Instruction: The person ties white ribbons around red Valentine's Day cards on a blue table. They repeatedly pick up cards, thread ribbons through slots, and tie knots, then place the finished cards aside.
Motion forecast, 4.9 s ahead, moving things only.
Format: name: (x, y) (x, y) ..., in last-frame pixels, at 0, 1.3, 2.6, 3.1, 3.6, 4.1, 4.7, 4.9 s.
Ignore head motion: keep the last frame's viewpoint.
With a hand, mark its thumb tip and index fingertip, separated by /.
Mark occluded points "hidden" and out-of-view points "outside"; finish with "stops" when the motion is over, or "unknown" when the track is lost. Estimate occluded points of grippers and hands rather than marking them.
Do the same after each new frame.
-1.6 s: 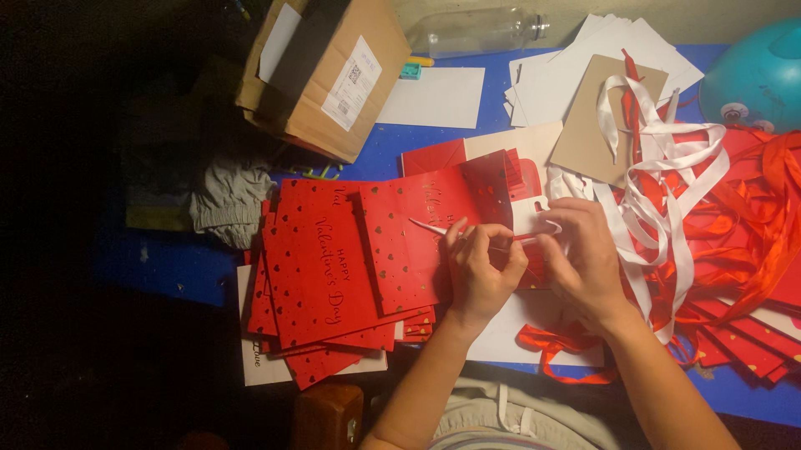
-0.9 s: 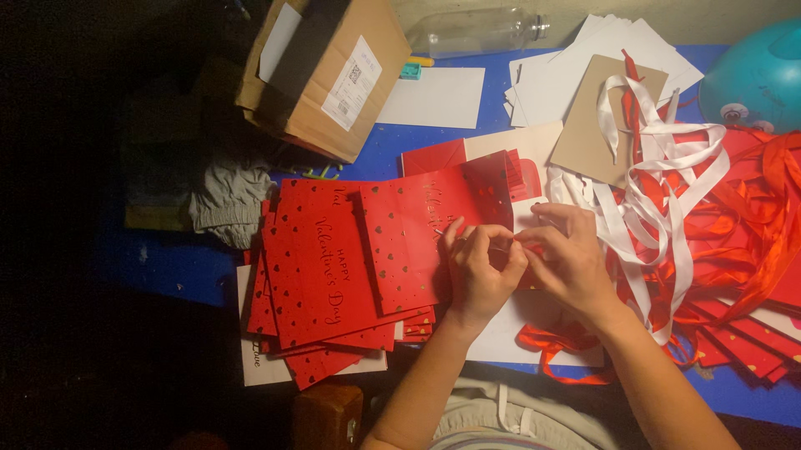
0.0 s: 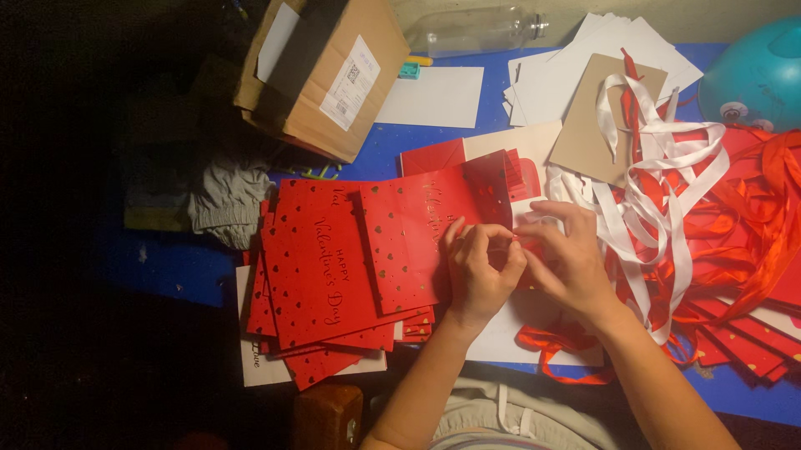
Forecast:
white satin ribbon: (518, 238) (527, 247) (519, 245) (517, 244) (523, 245) (534, 246) (619, 237) (592, 225)
left hand: (515, 242)/(506, 235) (523, 252)/(516, 248) (514, 244)/(510, 238) (512, 243)/(506, 238) (518, 243)/(513, 240) (522, 248)/(522, 243) (518, 249)/(511, 220) (518, 245)/(511, 216)
right hand: (529, 255)/(526, 231) (537, 251)/(535, 240) (538, 253)/(535, 240) (530, 260)/(526, 242) (538, 249)/(534, 238) (541, 251)/(531, 236) (675, 202)/(687, 168) (605, 222)/(622, 183)

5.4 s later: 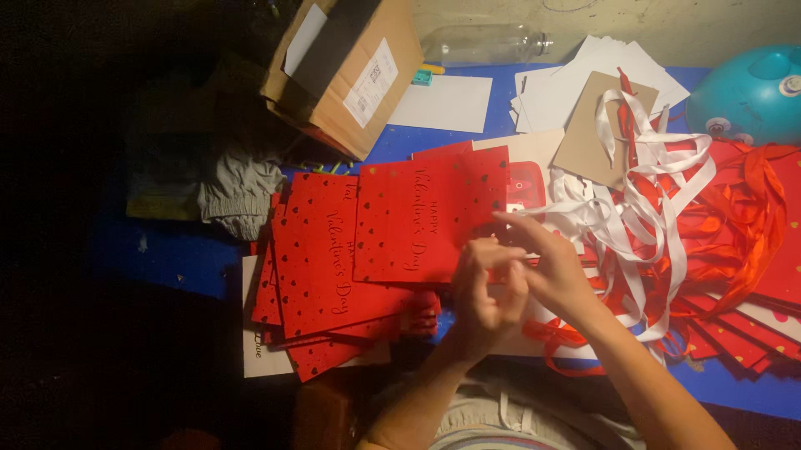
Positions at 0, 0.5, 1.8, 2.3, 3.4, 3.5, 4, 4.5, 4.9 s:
red Happy Valentine's Day gift bag: (431, 217) (367, 273) stops
cream and red gift bag with pink picture: (516, 169) (516, 169) (516, 169) (516, 169) (495, 205) (494, 203) (502, 208) (506, 213) (509, 206)
white satin ribbon: (531, 256) (505, 241) hidden hidden hidden hidden hidden hidden hidden
white satin ribbon: hidden hidden (642, 231) (591, 264) (582, 277) (575, 272) (549, 210) (568, 217) (540, 204)
left hand: (517, 268)/(516, 250) (505, 256)/(506, 249) (571, 325)/(551, 287) (593, 311)/(586, 301) (539, 231)/(531, 185) (535, 239)/(529, 189) (510, 254)/(519, 198) (502, 256)/(504, 207) (510, 249)/(507, 207)
right hand: (499, 264)/(493, 211) (510, 252)/(501, 225) (700, 224)/(697, 211) (575, 336)/(599, 282) (574, 197)/(570, 174) (555, 196)/(553, 166) (545, 210)/(544, 206) (636, 238)/(585, 198) (598, 195)/(601, 171)

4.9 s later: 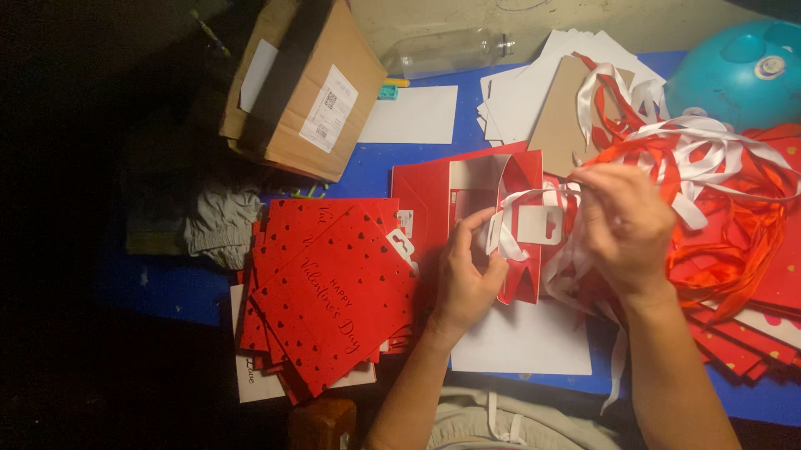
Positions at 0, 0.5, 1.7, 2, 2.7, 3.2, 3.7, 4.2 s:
white satin ribbon: (523, 206) (512, 230) (498, 218) (506, 220) stops
left hand: (497, 254)/(490, 212) (512, 219)/(504, 190) (481, 197)/(481, 191) (512, 209)/(510, 198) (513, 204)/(509, 198) (520, 212)/(516, 198) (519, 209)/(514, 198) (505, 202)/(500, 200)
right hand: (582, 193)/(581, 168) (537, 211)/(534, 180) (530, 212)/(527, 202) (533, 215)/(529, 201) (530, 216)/(528, 203) (532, 218)/(535, 203) (533, 218)/(533, 202) (531, 211)/(528, 199)

